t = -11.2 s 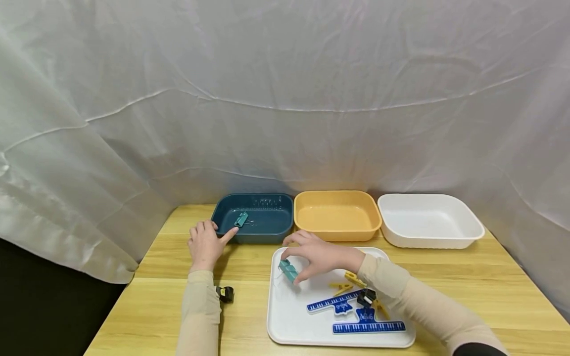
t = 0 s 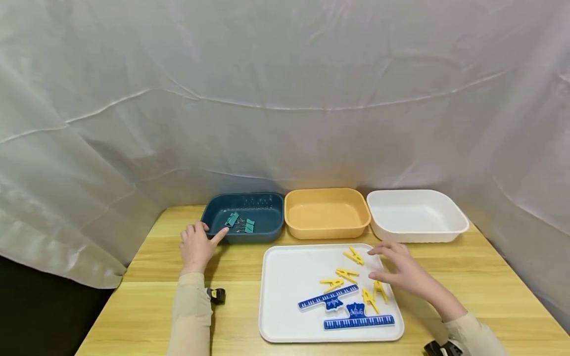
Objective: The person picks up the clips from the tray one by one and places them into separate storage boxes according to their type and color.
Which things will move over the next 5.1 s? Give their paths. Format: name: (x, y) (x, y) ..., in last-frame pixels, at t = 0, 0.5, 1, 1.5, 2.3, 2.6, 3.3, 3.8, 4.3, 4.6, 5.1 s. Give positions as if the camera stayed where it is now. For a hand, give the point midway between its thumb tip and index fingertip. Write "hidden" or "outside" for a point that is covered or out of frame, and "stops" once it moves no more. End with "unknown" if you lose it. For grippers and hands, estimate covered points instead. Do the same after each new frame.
yellow clothespin: (379, 289) (379, 289) (379, 289) (379, 289) (379, 289) (379, 288) (379, 284) (380, 277) (377, 271) (375, 266) (370, 259)
right hand: (370, 264) (378, 276) (379, 284) (380, 291) (380, 291) (381, 291) (381, 289) (382, 282) (379, 273) (377, 269) (373, 260)

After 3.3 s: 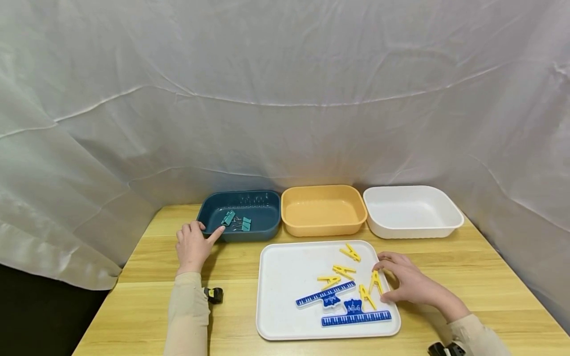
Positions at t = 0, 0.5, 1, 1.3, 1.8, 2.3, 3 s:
yellow clothespin: (376, 281) (377, 274) (374, 267) (372, 262) (367, 255) (361, 246) (351, 235)
right hand: (378, 285) (379, 278) (376, 270) (374, 265) (369, 257) (364, 249) (354, 237)

